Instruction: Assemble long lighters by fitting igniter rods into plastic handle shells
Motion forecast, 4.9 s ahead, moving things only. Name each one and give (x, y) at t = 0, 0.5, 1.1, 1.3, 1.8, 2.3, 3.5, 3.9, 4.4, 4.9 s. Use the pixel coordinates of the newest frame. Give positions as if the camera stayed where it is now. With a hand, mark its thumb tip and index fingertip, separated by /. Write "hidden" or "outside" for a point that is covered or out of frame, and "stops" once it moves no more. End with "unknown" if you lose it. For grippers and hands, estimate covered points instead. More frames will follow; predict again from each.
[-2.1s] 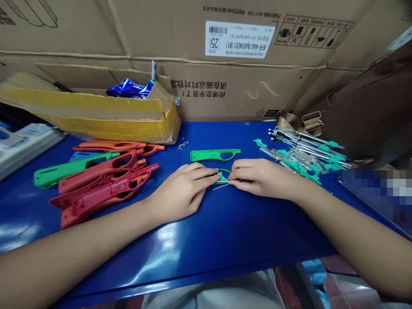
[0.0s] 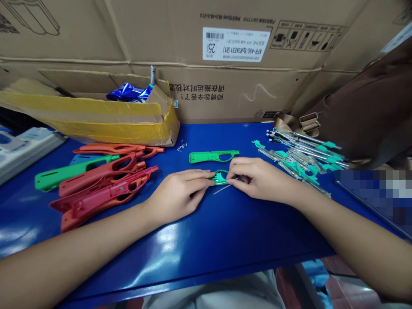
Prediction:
left hand: (206, 187)/(217, 187) (207, 186)/(219, 184) (209, 186)/(222, 185) (210, 187)/(219, 182) (210, 188)/(219, 182) (211, 190)/(220, 179) (219, 193)/(221, 171) (214, 182)/(218, 173) (211, 176)/(217, 179) (210, 175)/(214, 188)
right hand: (230, 180)/(230, 185) (230, 180)/(229, 184) (231, 183)/(226, 180) (230, 188)/(225, 182) (228, 183)/(226, 182) (258, 152)/(255, 151) (222, 191)/(217, 184) (226, 184)/(224, 178) (227, 183)/(230, 178) (228, 183)/(228, 180)

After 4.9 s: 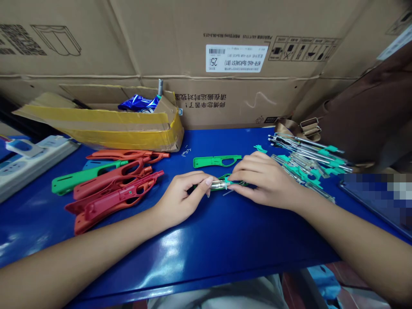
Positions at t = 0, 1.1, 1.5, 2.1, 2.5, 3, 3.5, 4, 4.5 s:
left hand: (214, 179)/(218, 191) (212, 177)/(217, 188) (214, 178)/(211, 198) (214, 180)/(211, 201) (216, 182)/(208, 205) (216, 183)/(208, 206) (216, 183)/(207, 207) (218, 188)/(220, 187) (217, 188)/(221, 185)
right hand: (231, 187)/(231, 184) (227, 184)/(228, 187) (228, 184)/(229, 188) (229, 185)/(229, 189) (228, 186)/(228, 191) (228, 188)/(227, 193) (228, 189)/(225, 195) (230, 183)/(230, 186) (230, 183)/(228, 187)

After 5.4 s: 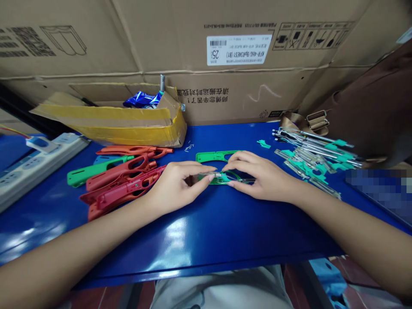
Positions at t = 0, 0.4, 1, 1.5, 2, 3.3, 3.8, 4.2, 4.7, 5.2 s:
green lighter shell with teal trigger and metal rod: (219, 180) (214, 180) (212, 179) (212, 179) (211, 182) (217, 179) stops
left hand: (215, 177)/(219, 171) (201, 183)/(210, 174) (200, 182)/(207, 177) (199, 182)/(207, 181) (203, 184)/(208, 182) (209, 199)/(223, 185) (206, 193)/(218, 182) (205, 191)/(213, 180) (206, 192)/(212, 183) (205, 188)/(214, 182)
right hand: (231, 182)/(223, 173) (229, 186)/(218, 174) (229, 185)/(219, 172) (229, 185)/(219, 174) (228, 191)/(213, 177) (233, 180)/(234, 185) (245, 174)/(246, 178) (243, 177)/(247, 180) (242, 178)/(246, 177) (238, 161)/(236, 162)

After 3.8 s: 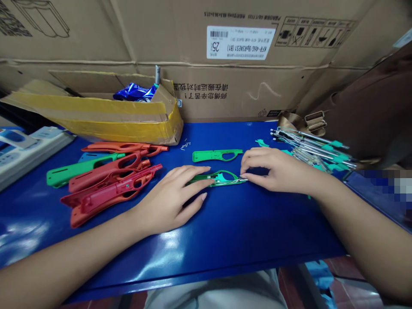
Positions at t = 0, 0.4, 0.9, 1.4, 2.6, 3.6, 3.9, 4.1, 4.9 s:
green shell cover half: (216, 155) (216, 155) (216, 155) (217, 156) (212, 177) (213, 178) stops
left hand: (203, 195)/(216, 183) (203, 192)/(211, 181) (203, 193)/(210, 184) (203, 190)/(212, 183) (201, 187)/(202, 174) (202, 187)/(204, 174) stops
right hand: (245, 175)/(245, 179) (242, 178)/(246, 181) (241, 178)/(245, 178) (236, 161)/(235, 162) (228, 185)/(219, 166) (230, 184)/(221, 171) stops

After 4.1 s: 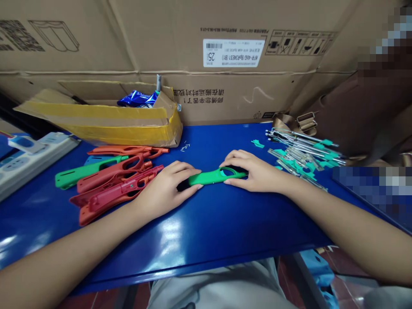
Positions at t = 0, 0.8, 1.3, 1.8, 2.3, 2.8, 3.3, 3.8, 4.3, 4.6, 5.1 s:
green lighter shell with teal trigger and metal rod: (213, 179) (215, 180) (208, 179) (207, 175) (210, 177) (211, 185) (211, 190) (207, 181) (206, 178) (189, 162) (188, 158)
green shell cover half: (213, 176) (215, 178) (208, 177) (207, 173) (210, 175) (211, 183) (211, 188) (207, 180) (206, 177) (188, 160) (187, 156)
left hand: (201, 185)/(203, 174) (203, 187)/(204, 175) (200, 185)/(203, 175) (195, 183)/(198, 177) (202, 179)/(199, 189) (207, 197)/(215, 180) (208, 199)/(216, 188) (198, 191)/(205, 182) (192, 185)/(195, 177) (173, 171)/(176, 162) (173, 170)/(176, 160)
right hand: (227, 182)/(219, 170) (226, 184)/(221, 171) (227, 182)/(219, 176) (231, 176)/(227, 170) (231, 173)/(228, 169) (223, 192)/(216, 177) (222, 195)/(217, 188) (229, 187)/(237, 185) (233, 185)/(243, 184) (246, 160)/(240, 148) (247, 159)/(251, 161)

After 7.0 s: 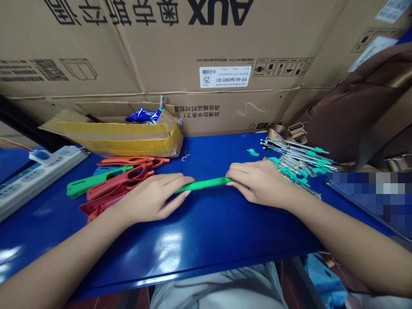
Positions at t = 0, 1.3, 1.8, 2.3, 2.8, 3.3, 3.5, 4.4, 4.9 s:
green lighter shell with teal trigger and metal rod: (201, 185) (191, 193) (202, 208) (200, 210) (205, 185) stops
green shell cover half: (201, 184) (191, 191) (202, 206) (200, 208) (205, 184) stops
small teal collar cap: hidden (239, 178) (213, 205) (211, 207) (231, 177) stops
left hand: (187, 194)/(195, 184) (196, 197)/(194, 195) (207, 211)/(203, 214) (208, 213)/(205, 214) (196, 192)/(199, 177) (197, 191)/(199, 183) stops
right hand: (230, 182)/(232, 183) (239, 183)/(237, 181) (213, 209)/(216, 204) (215, 209)/(216, 209) (229, 182)/(230, 178) (228, 182)/(228, 179) (245, 157)/(244, 142) (290, 150)/(293, 144) (287, 152)/(294, 139)

